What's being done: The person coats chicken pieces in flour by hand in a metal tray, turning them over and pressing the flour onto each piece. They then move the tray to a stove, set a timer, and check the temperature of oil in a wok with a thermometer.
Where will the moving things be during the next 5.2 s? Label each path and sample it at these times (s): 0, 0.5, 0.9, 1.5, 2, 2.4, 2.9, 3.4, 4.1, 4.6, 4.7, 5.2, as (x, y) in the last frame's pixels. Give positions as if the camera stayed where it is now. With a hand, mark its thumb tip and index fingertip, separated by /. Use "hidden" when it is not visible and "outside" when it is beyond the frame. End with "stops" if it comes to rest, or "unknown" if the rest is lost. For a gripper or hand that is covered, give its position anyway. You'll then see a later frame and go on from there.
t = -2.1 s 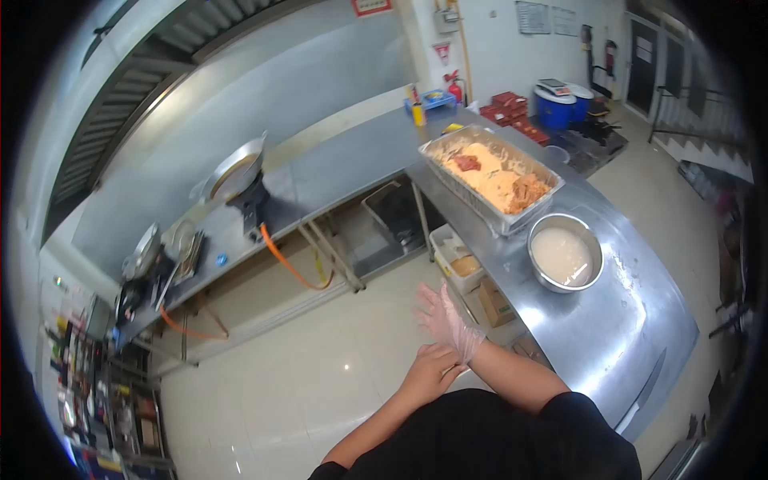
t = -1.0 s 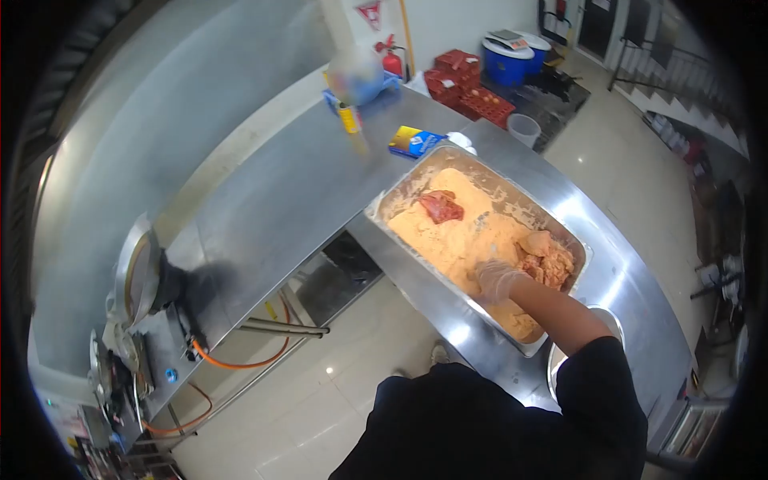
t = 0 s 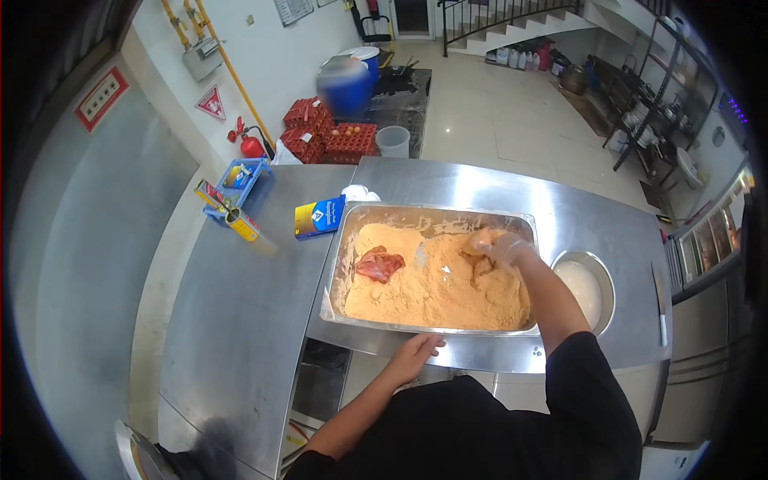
floured chicken piece: (484, 244) (482, 249) (475, 254) (476, 274) (491, 263) (484, 261) (456, 283) (486, 260) (460, 257) (452, 248) (442, 248) (463, 263)
right hand: (479, 246)/(494, 243) (492, 232)/(506, 237) (464, 233)/(481, 243) (467, 274)/(480, 268) (493, 258)/(503, 255) (469, 242)/(488, 241) (453, 294)/(434, 280) (494, 264)/(489, 249) (500, 247)/(499, 238) (432, 267)/(442, 235) (430, 274)/(436, 244) (466, 263)/(463, 244)

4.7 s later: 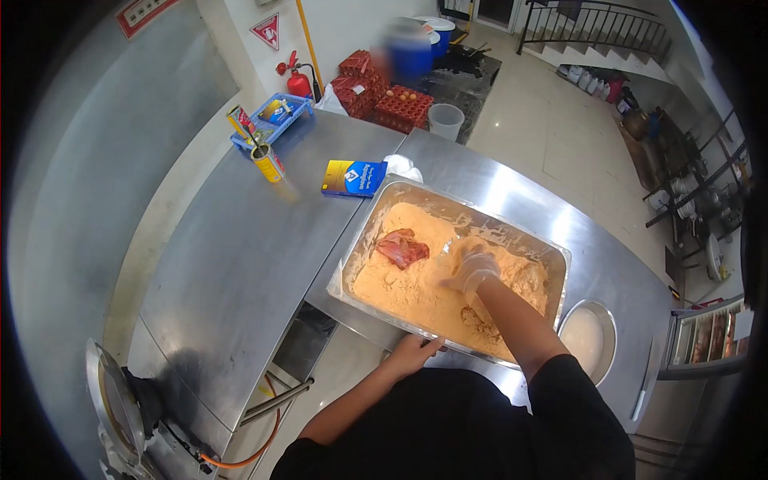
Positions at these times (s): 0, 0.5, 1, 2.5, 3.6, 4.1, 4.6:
floured chicken piece: hidden hidden hidden hidden (454, 303) (464, 290) (432, 304)
floured chicken piece: (473, 254) (488, 275) (459, 296) hidden hidden hidden hidden
right hand: (453, 278)/(468, 249) (492, 279)/(494, 256) (460, 318)/(452, 295) (448, 323)/(419, 305) (460, 308)/(456, 292) (476, 284)/(471, 272) (445, 297)/(444, 282)

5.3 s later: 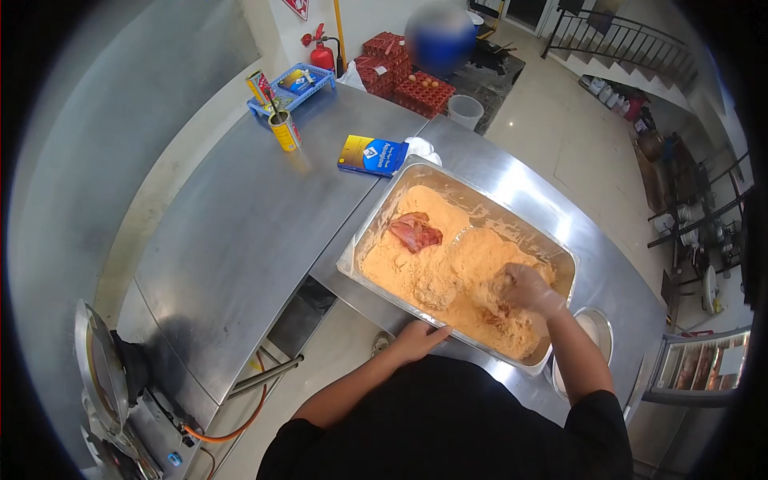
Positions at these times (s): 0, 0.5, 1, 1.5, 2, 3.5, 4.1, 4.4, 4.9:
floured chicken piece: (498, 288) (481, 269) (470, 287) (471, 291) (492, 286) (512, 293) (487, 291) (496, 290) (531, 300)
right hand: (503, 291)/(502, 282) (477, 287)/(481, 278) (452, 311)/(464, 277) (466, 302)/(464, 281) (494, 276)/(505, 257) (510, 288)/(525, 294) (481, 301)/(483, 271) (496, 308)/(492, 291) (524, 307)/(525, 293)

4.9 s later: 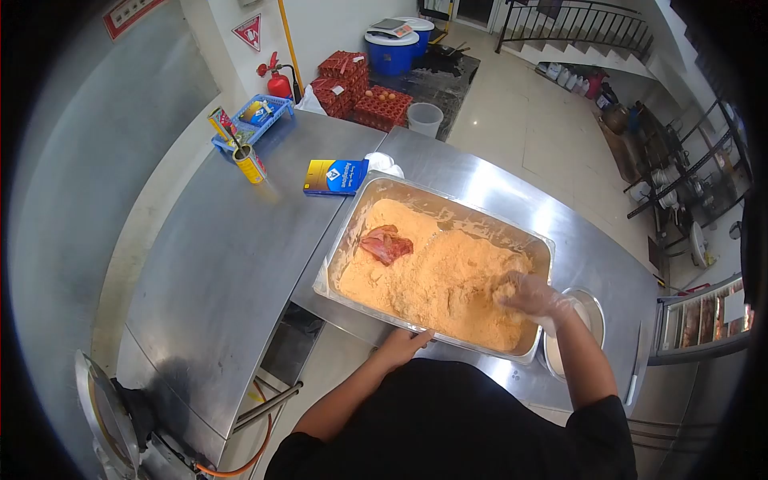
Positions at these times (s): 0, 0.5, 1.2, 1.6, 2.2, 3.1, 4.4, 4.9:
floured chicken piece: hidden hidden hidden hidden (453, 274) (452, 269) (445, 288) (440, 292)
floured chicken piece: (506, 292) (504, 323) (473, 312) (459, 300) (471, 287) (488, 267) hidden hidden
right hand: (500, 300)/(500, 286) (509, 322)/(509, 315) (479, 332)/(462, 306) (463, 314)/(457, 292) (455, 254)/(462, 240) (478, 268)/(489, 257) (449, 305)/(453, 281) (483, 323)/(472, 306)

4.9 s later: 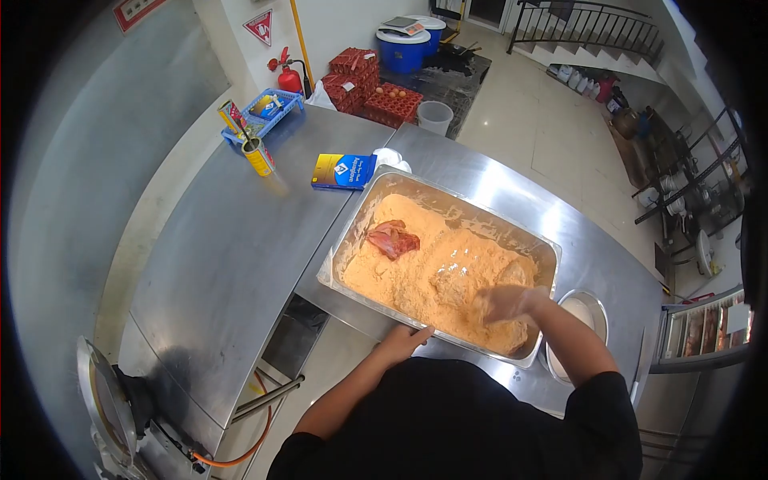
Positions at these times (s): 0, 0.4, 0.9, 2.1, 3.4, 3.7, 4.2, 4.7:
floured chicken piece: hidden (493, 265) (486, 282) (476, 292) (489, 314) (497, 287) stops
left hand: (433, 329)/(431, 331) (433, 329)/(432, 329) (426, 326)/(427, 328) (426, 325)/(430, 340) (427, 327)/(429, 342) (435, 328)/(437, 345) stops
right hand: (487, 321)/(476, 303) (504, 268)/(509, 255) (497, 304)/(497, 285) (461, 326)/(481, 318) (500, 302)/(492, 308) (518, 286)/(520, 283) (527, 286)/(527, 277) (486, 336)/(482, 323)

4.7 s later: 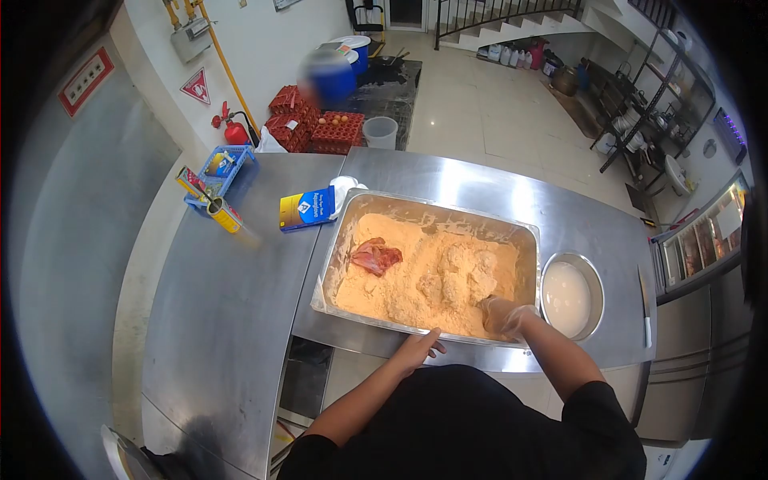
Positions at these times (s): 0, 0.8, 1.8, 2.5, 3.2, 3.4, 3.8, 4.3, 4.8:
floured chicken piece: (482, 281) (492, 277) (477, 285) (499, 274) (472, 293) (469, 297) (474, 289) (470, 314) (473, 294)
right hand: (487, 322)/(480, 311) (483, 286)/(501, 266) (488, 299)/(483, 277) (488, 275)/(492, 252) (483, 308)/(480, 294) (477, 311)/(475, 293) (478, 297)/(478, 285) (482, 325)/(461, 312) (480, 296)/(474, 281)

